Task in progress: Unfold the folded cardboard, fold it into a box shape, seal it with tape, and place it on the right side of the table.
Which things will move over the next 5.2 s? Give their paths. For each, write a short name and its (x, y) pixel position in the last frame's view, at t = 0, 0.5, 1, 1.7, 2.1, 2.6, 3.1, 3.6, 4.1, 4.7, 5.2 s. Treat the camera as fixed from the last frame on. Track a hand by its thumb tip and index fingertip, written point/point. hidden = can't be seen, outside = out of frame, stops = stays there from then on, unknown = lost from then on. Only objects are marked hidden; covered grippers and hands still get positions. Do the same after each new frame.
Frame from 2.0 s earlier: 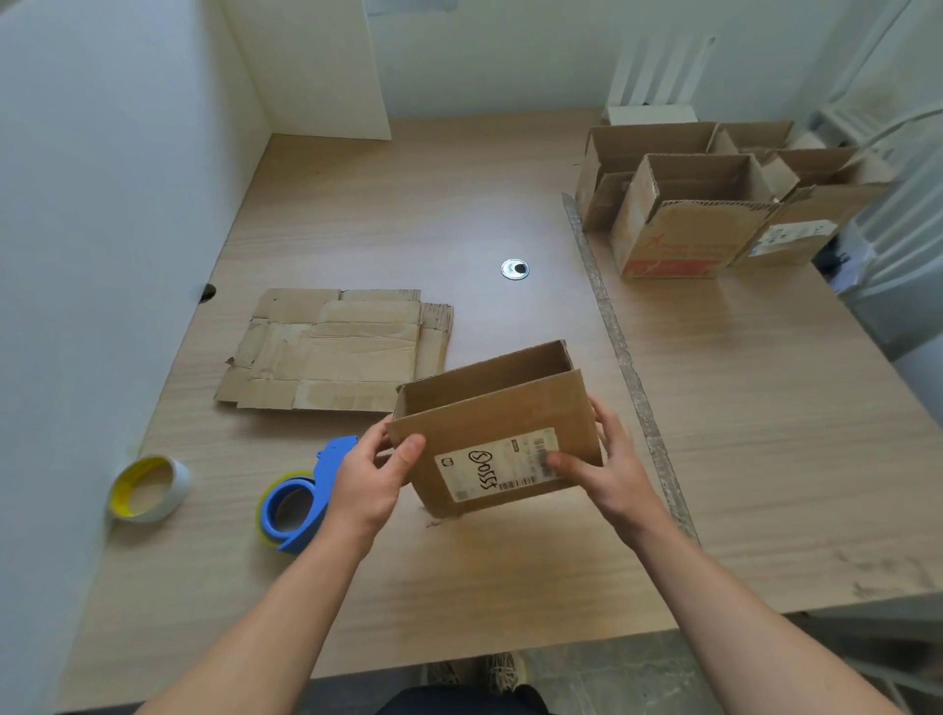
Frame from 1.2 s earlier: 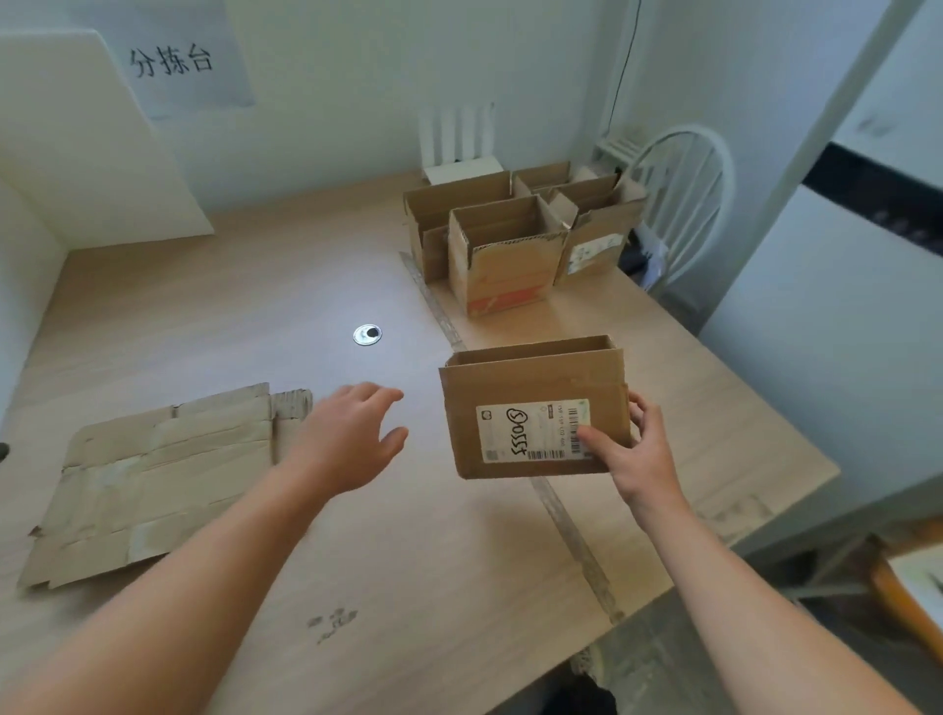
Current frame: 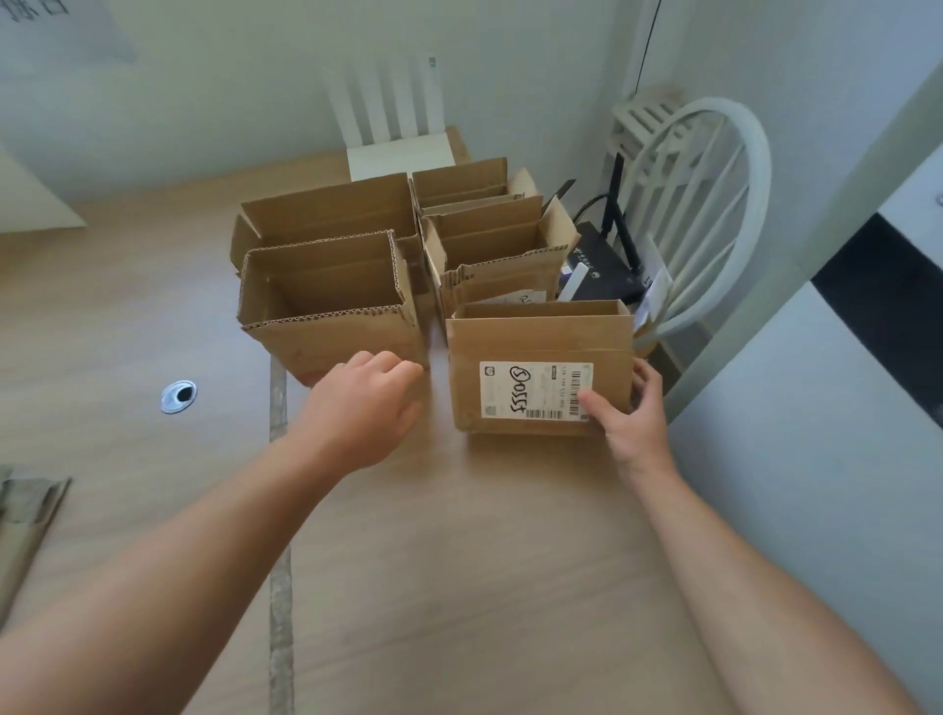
small cardboard box with white label: (541, 369) (524, 378) (527, 347) (543, 344) stops
left hand: (411, 399)/(405, 384) (427, 387)/(428, 363) (414, 384)/(412, 358) (313, 462)/(313, 433) (24, 702)/(63, 614) outside outside outside outside outside outside
right hand: (579, 392)/(626, 358) (557, 404)/(594, 351) (556, 363)/(591, 329) (517, 465)/(527, 466) (207, 648)/(264, 615) outside/(9, 658) outside outside outside outside outside

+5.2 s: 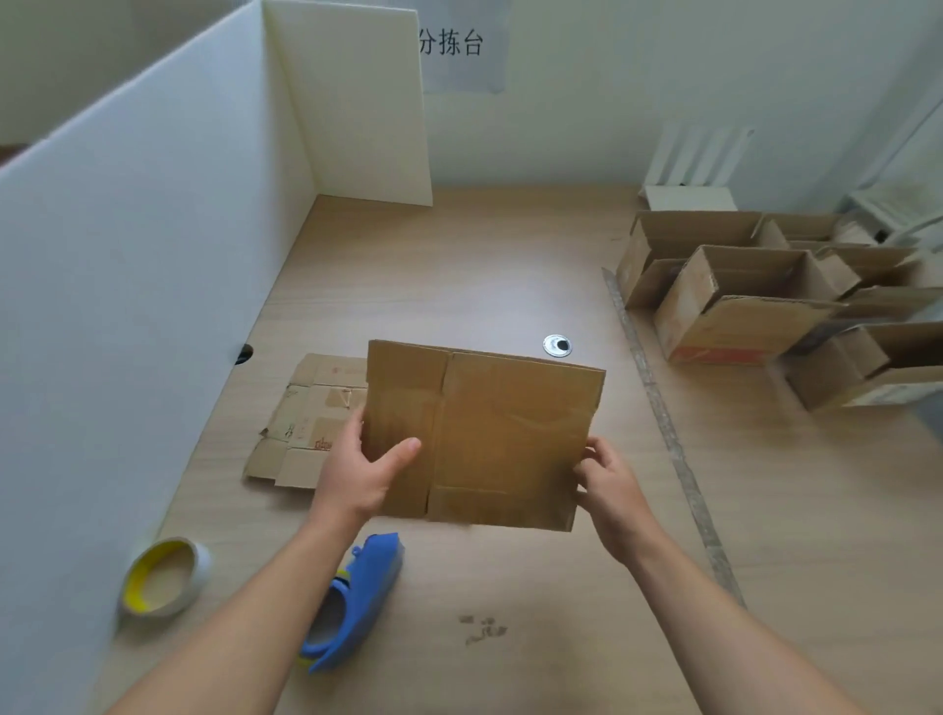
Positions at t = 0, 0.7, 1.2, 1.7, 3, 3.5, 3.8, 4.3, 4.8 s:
plain brown cardboard box: (479, 436) (569, 490) (589, 515) (556, 521) (559, 546) (564, 553) (576, 541) (542, 555) (545, 549)
left hand: (422, 438)/(387, 403) (515, 530)/(473, 425) (566, 554)/(509, 450) (530, 537)/(499, 463) (527, 580)/(505, 515) (519, 554)/(512, 516) (534, 538)/(522, 503) (505, 566)/(487, 527) (488, 559)/(479, 518)
right hand: (577, 468)/(556, 445) (657, 492)/(646, 461) (667, 519)/(666, 468) (629, 535)/(632, 484) (626, 561)/(612, 535) (612, 527)/(615, 494) (628, 517)/(622, 482) (587, 549)/(584, 512) (551, 562)/(540, 534)

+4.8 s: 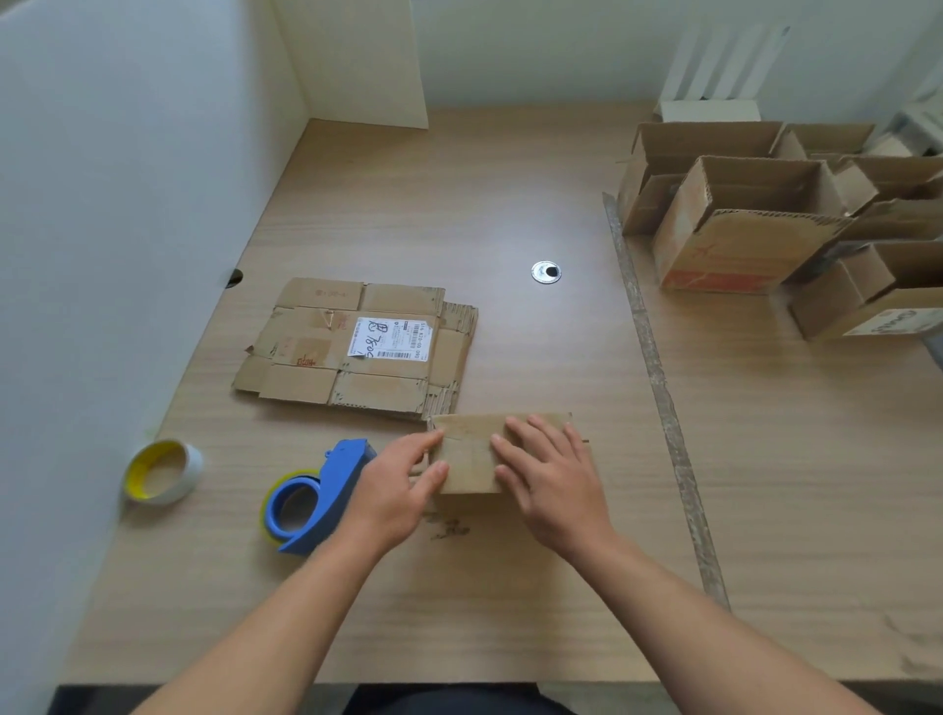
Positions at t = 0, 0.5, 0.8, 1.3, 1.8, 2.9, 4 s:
plain brown cardboard box: (498, 454) (483, 455) (486, 455) (515, 449) (515, 449) (515, 449) (541, 455)
blue tape dispenser: (315, 498) (319, 487) (336, 468) (435, 461) (462, 466) (514, 461) (513, 456)
left hand: (442, 461)/(438, 425) (349, 506)/(330, 448) (350, 478)/(335, 424) (421, 496)/(454, 433) (439, 501)/(478, 451) (475, 489)/(517, 438) (479, 484)/(519, 436)
right hand: (502, 466)/(498, 442) (496, 465)/(490, 435) (495, 465)/(494, 436) (500, 446)/(501, 394) (513, 445)/(506, 449) (602, 453)/(612, 462) (572, 432)/(566, 443)

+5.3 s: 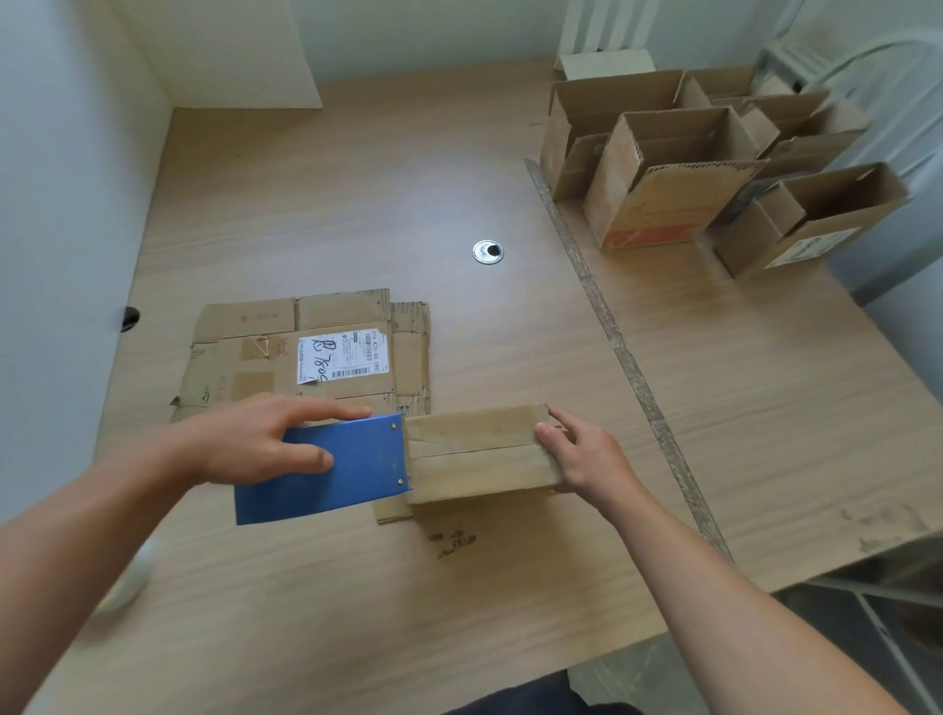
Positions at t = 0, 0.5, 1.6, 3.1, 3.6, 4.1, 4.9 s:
plain brown cardboard box: (480, 456) (472, 454) (472, 456) (480, 449) (479, 453) (467, 442) (463, 432)
blue tape dispenser: (327, 469) (308, 459) (297, 482) (377, 519) (328, 529) (307, 523) (303, 501)
left hand: (330, 459)/(377, 414) (312, 449)/(361, 403) (311, 468)/(337, 429) (370, 498)/(388, 461) (318, 514)/(337, 456) (296, 505)/(307, 445) (296, 529)/(305, 447)
right hand: (531, 424)/(538, 409) (529, 421)/(533, 401) (520, 420)/(527, 397) (431, 502)/(445, 436) (420, 485)/(447, 420) (438, 512)/(433, 446) (452, 468)/(459, 426)

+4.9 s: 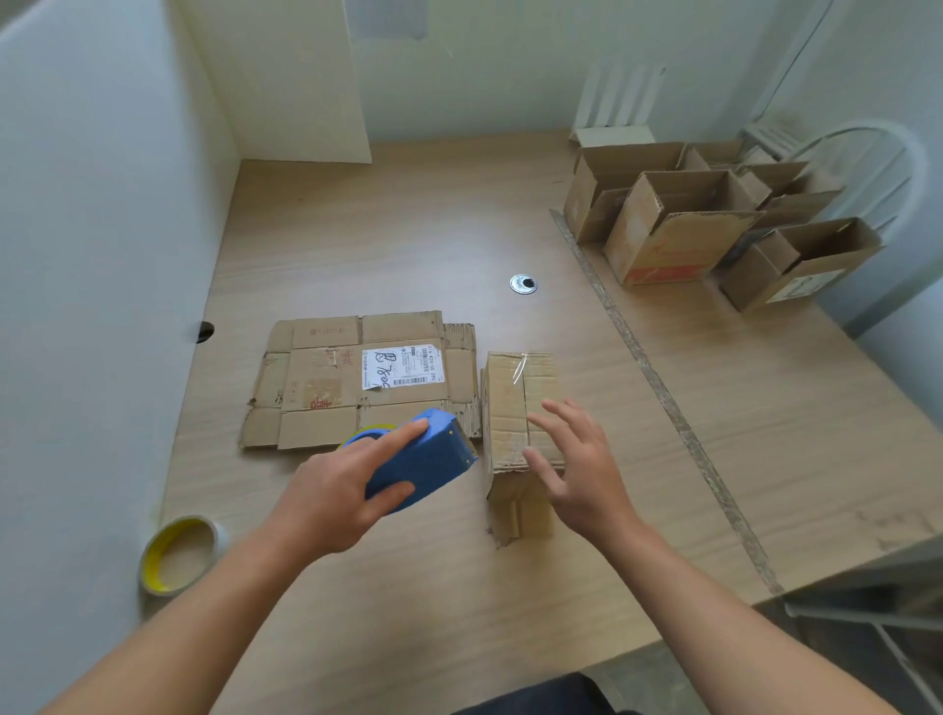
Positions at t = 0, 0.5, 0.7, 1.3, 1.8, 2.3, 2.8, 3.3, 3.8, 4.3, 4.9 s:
blue tape dispenser: (415, 461) (451, 465) (464, 467) (446, 476) (435, 471) (442, 477) (442, 477) (445, 470) (432, 472) (426, 458) (460, 449)
left hand: (408, 487)/(419, 415) (447, 493)/(470, 452) (459, 495)/(484, 446) (444, 478)/(487, 423) (451, 464)/(476, 433) (455, 468)/(482, 438) (459, 468)/(484, 435) (459, 463)/(488, 428) (439, 473)/(468, 430) (432, 439)/(455, 402) (457, 445)/(471, 412)
right hand: (529, 447)/(528, 415) (513, 461)/(501, 416) (523, 454)/(520, 458) (608, 449)/(612, 466) (585, 458)/(594, 469) (564, 464)/(561, 450) (552, 479)/(560, 496) (552, 466)/(528, 419) (537, 461)/(522, 430) (537, 462)/(522, 430) (520, 449)/(522, 430)

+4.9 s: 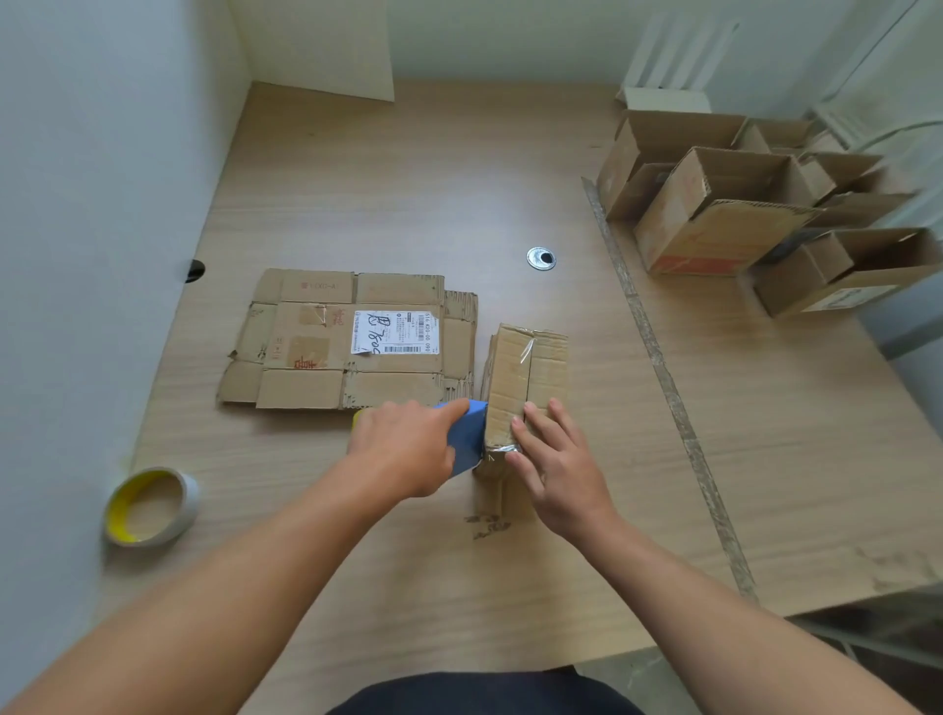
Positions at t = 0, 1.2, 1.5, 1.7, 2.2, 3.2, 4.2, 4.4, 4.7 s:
plain brown cardboard box: (525, 407) (533, 413) (549, 446) (550, 455) (573, 453) (531, 434) (547, 432) stops
blue tape dispenser: (446, 436) (410, 441) (403, 438) (411, 437) (414, 440) (418, 452) (456, 479) (463, 495) (424, 488)
left hand: (444, 432)/(463, 398) (415, 424)/(428, 370) (408, 420)/(417, 364) (414, 417)/(422, 362) (416, 421)/(424, 366) (410, 463)/(428, 394) (436, 500)/(475, 429) (449, 506)/(494, 436) (427, 489)/(469, 426)
right hand: (511, 445)/(516, 422) (504, 446)/(533, 384) (551, 478)/(559, 416) (525, 459)/(549, 396) (515, 447)/(543, 393) (531, 472)/(518, 447) (513, 447)/(526, 463) (523, 462)/(533, 478) (611, 460)/(616, 484)

